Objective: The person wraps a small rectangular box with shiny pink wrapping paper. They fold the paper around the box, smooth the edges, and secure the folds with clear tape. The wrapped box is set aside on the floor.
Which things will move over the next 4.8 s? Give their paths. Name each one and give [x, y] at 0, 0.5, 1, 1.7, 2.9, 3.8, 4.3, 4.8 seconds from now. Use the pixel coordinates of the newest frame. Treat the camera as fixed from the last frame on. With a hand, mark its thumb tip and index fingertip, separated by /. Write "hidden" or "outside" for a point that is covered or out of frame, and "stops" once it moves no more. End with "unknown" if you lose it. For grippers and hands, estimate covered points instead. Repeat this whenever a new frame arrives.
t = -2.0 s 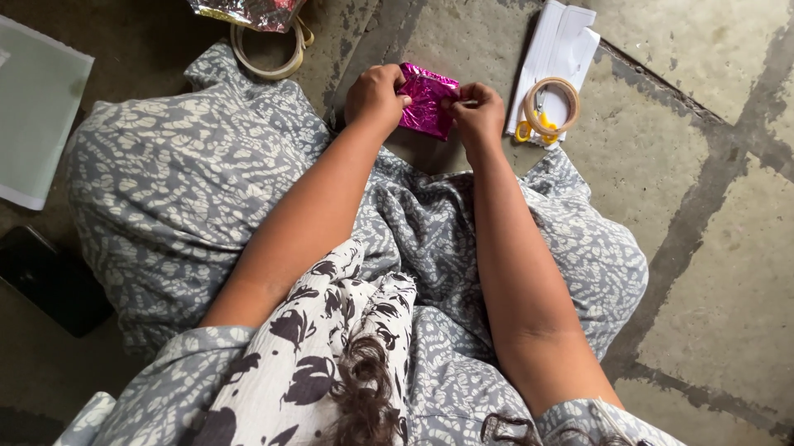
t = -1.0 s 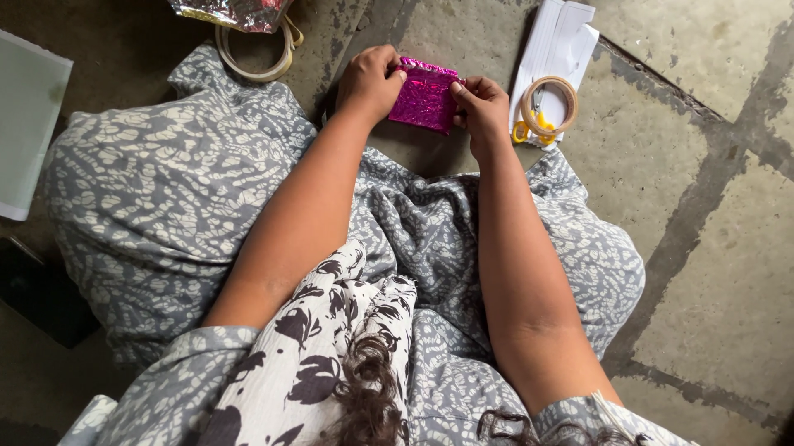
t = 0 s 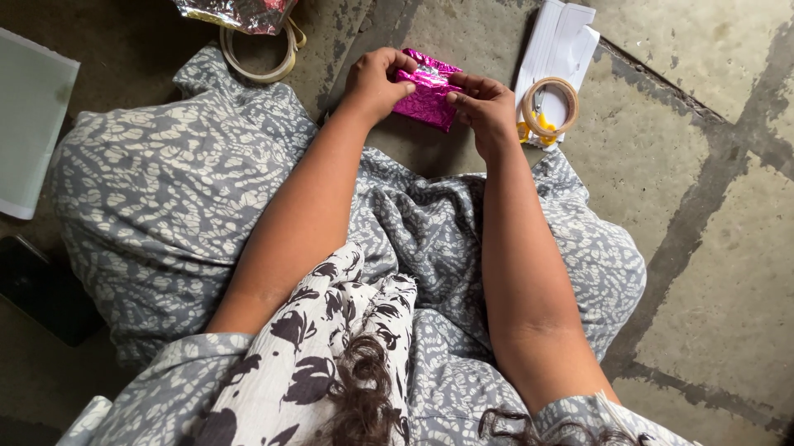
left hand: [411, 85]/[410, 70] [409, 85]/[409, 54] [401, 70]/[395, 58] [416, 74]/[410, 72] [425, 82]/[417, 78] [431, 74]/[425, 67] [396, 43]/[385, 29] [421, 77]/[400, 63]
right hand: [450, 94]/[452, 78] [447, 95]/[464, 74] [462, 85]/[471, 76] [457, 89]/[461, 85] [452, 92]/[463, 79] [458, 89]/[456, 81] [446, 93]/[446, 81] [456, 92]/[449, 78]

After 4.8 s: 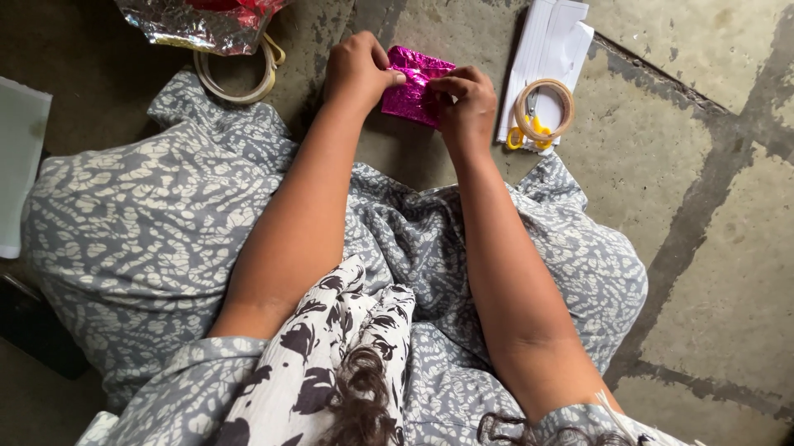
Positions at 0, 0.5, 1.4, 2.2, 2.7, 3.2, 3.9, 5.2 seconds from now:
shiny pink wrapping paper with small box: [418, 87] [416, 82] [408, 97] [413, 112] [419, 116] [417, 123] [413, 130] [390, 120]
left hand: [404, 79]/[381, 65] [400, 69]/[383, 40] [389, 101]/[388, 65] [396, 107]/[403, 105] [398, 117]/[404, 105] [398, 139]/[406, 110] [387, 122]/[402, 111] [385, 123]/[380, 94]
right hand: [439, 92]/[431, 79] [435, 88]/[461, 62] [429, 108]/[443, 72] [424, 152]/[432, 135] [461, 116]/[462, 96] [420, 141]/[428, 112] [411, 147]/[418, 117] [407, 126]/[410, 114]

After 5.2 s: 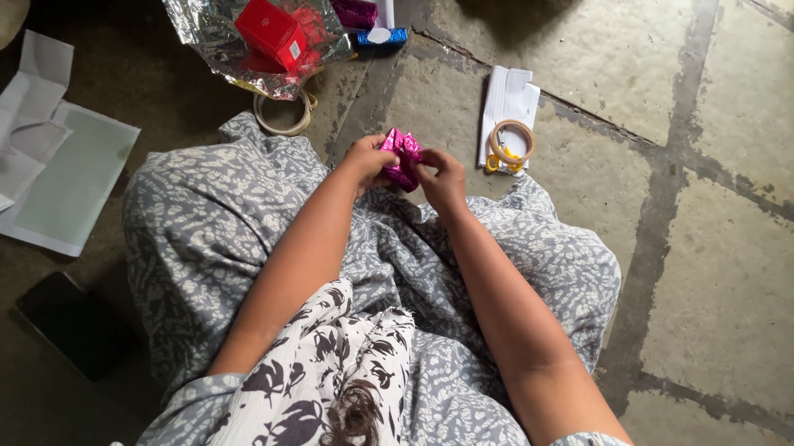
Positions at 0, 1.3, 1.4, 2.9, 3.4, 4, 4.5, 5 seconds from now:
shiny pink wrapping paper with small box: [401, 159] [418, 149] [421, 150] [421, 129] [418, 131] [417, 130] [414, 130] [413, 116]
left hand: [397, 160]/[393, 140] [377, 161]/[375, 133] [377, 159]/[372, 132] [375, 68]/[375, 64] [385, 83]/[411, 54] [395, 61]/[390, 62] [416, 114]/[422, 110] [418, 144]/[420, 145]
right hand: [415, 163]/[417, 153] [440, 166]/[432, 162] [434, 178]/[431, 162] [438, 162]/[432, 148] [428, 138]/[431, 145] [417, 161]/[425, 148] [461, 147]/[463, 128] [460, 130]/[460, 120]

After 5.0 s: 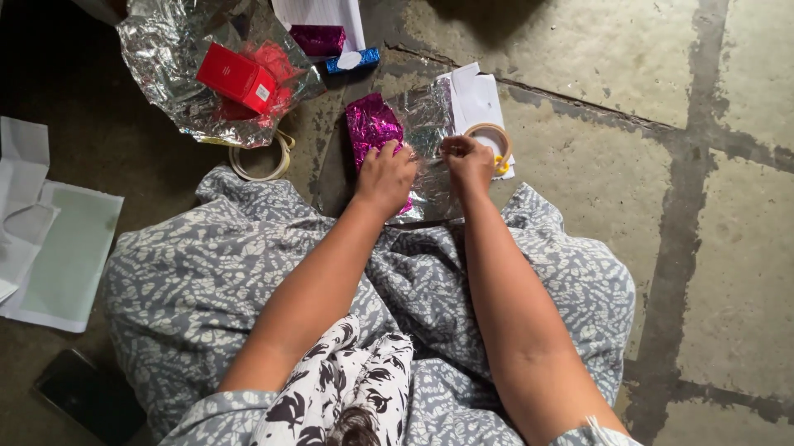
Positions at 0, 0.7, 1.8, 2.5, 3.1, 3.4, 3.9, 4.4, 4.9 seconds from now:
left hand: [407, 174]/[408, 173] [408, 174]/[411, 158] [364, 176]/[345, 152] [363, 166]/[350, 147] [365, 174]/[351, 141] [355, 168]/[347, 142] [359, 168]/[352, 147] [360, 179]/[354, 134] [375, 185]/[366, 137]
right hand: [447, 151]/[445, 141] [456, 157]/[462, 138] [432, 176]/[452, 154] [436, 156]/[446, 153] [446, 150]/[456, 141] [421, 156]/[429, 146] [396, 182]/[417, 168] [395, 183]/[406, 164] [399, 179]/[408, 167]

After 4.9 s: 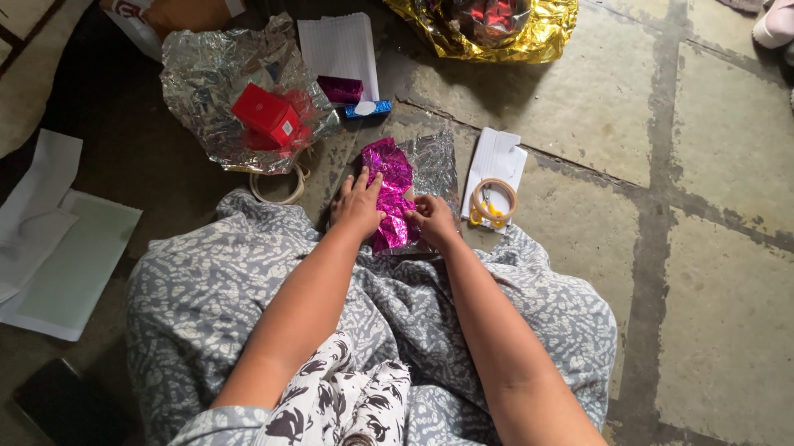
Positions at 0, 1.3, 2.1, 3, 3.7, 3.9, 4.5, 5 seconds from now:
left hand: [384, 216]/[380, 173] [355, 155]/[363, 144] [359, 161]/[356, 153] [371, 220]/[371, 201] [367, 218]/[365, 185] [371, 219]/[366, 184] [372, 215]/[365, 192] [381, 214]/[363, 193]
right hand: [406, 214]/[415, 204] [407, 218]/[417, 208] [405, 216]/[415, 206] [420, 221]/[419, 194] [419, 226]/[412, 189] [430, 218]/[427, 183] [414, 213]/[414, 204] [411, 212]/[412, 207]

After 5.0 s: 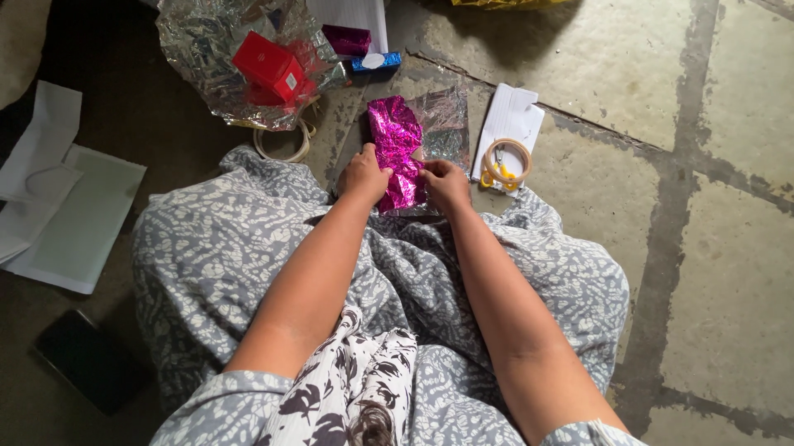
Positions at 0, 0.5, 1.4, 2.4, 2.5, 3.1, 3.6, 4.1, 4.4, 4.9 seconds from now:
shiny pink wrapping paper with small box: [411, 152] [411, 151] [406, 153] [409, 161] [409, 160] [410, 161] [409, 163] [408, 151] [402, 131] [385, 111]
left hand: [390, 171]/[371, 148] [391, 174]/[370, 151] [394, 155]/[374, 155] [406, 158]/[380, 136] [404, 158]/[379, 138] [409, 150]/[391, 148] [413, 157]/[396, 160] [398, 143]/[395, 147] [387, 125]/[390, 131] [370, 110]/[376, 114]
right hand: [421, 170]/[422, 165] [420, 175]/[423, 157] [418, 176]/[418, 159] [424, 165]/[433, 157] [422, 162]/[430, 152] [406, 167]/[413, 146] [407, 181]/[427, 127] [417, 171]/[433, 126] [432, 148]/[431, 147] [420, 206]/[420, 193]

